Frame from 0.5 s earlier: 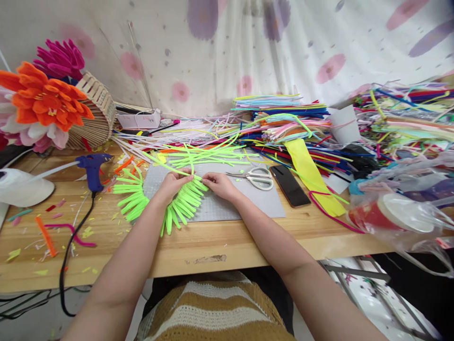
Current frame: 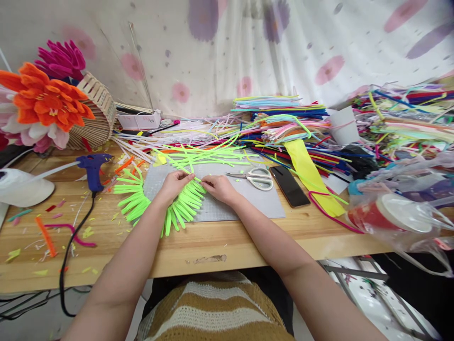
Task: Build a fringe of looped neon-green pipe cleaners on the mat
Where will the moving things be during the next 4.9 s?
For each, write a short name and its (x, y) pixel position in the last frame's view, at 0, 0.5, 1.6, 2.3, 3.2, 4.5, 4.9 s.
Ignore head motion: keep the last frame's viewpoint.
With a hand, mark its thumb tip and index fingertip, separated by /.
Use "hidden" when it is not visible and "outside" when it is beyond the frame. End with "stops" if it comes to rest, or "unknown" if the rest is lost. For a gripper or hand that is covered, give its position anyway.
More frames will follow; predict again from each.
left hand: (198, 177)/(193, 178) (197, 177)/(193, 178) (196, 180)/(185, 159) (196, 178)/(188, 167) (195, 176)/(186, 171) (195, 175)/(186, 166) (196, 175)/(187, 165)
right hand: (202, 183)/(200, 186) (202, 185)/(200, 188) (197, 170)/(196, 171) (198, 178)/(195, 181) (205, 178)/(202, 178) (201, 177)/(206, 172) (202, 176)/(208, 173)

